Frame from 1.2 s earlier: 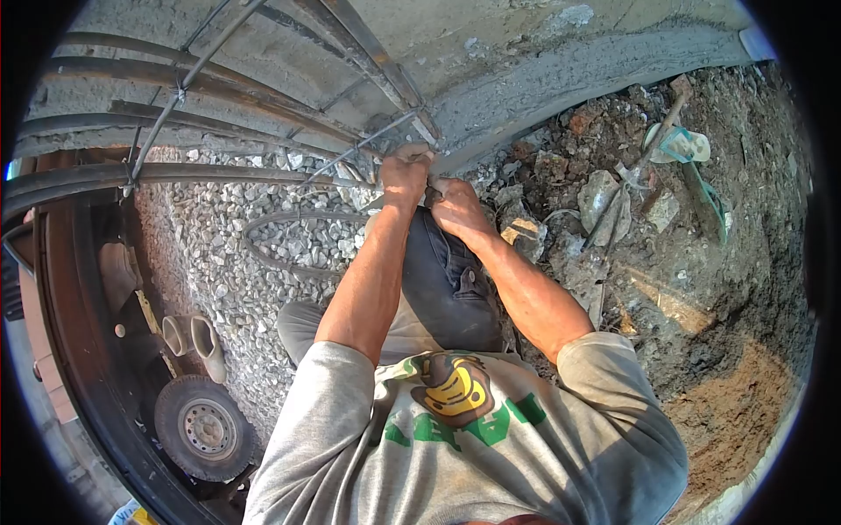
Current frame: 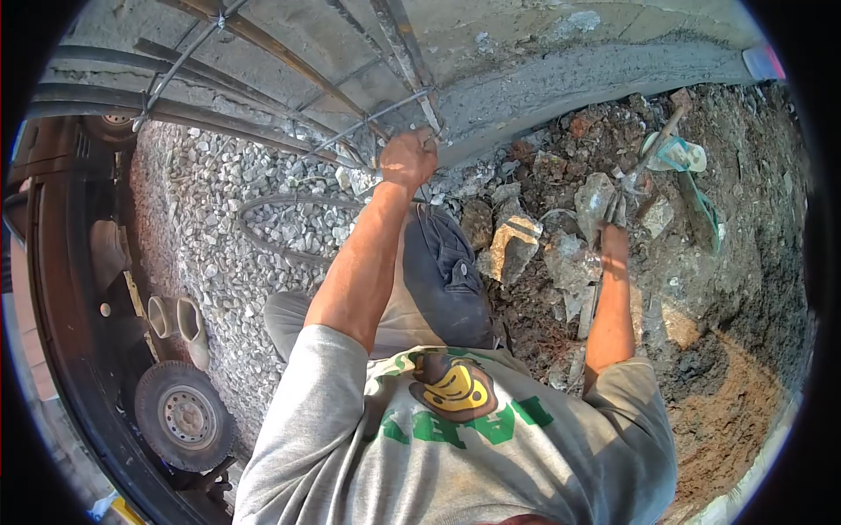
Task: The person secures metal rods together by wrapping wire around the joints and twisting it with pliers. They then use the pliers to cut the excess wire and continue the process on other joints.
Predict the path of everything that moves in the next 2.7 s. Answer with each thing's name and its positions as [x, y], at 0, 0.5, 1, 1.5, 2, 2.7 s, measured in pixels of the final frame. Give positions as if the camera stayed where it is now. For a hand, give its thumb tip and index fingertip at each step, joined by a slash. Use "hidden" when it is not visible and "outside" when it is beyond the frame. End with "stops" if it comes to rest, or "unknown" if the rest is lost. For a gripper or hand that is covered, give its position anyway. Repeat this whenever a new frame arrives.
long metal pliers: [615, 211] [471, 187] [472, 178] [465, 179] [471, 193] [481, 196]
left hand: [437, 143]/[430, 134] [431, 145]/[431, 135] [431, 146]/[426, 136] [432, 149]/[426, 137] [460, 143]/[440, 154] [467, 140]/[458, 143]
right hand: [598, 225]/[596, 228] [465, 226]/[466, 210] [478, 224]/[477, 183] [465, 222]/[467, 198] [484, 201]/[458, 224] [479, 220]/[487, 224]

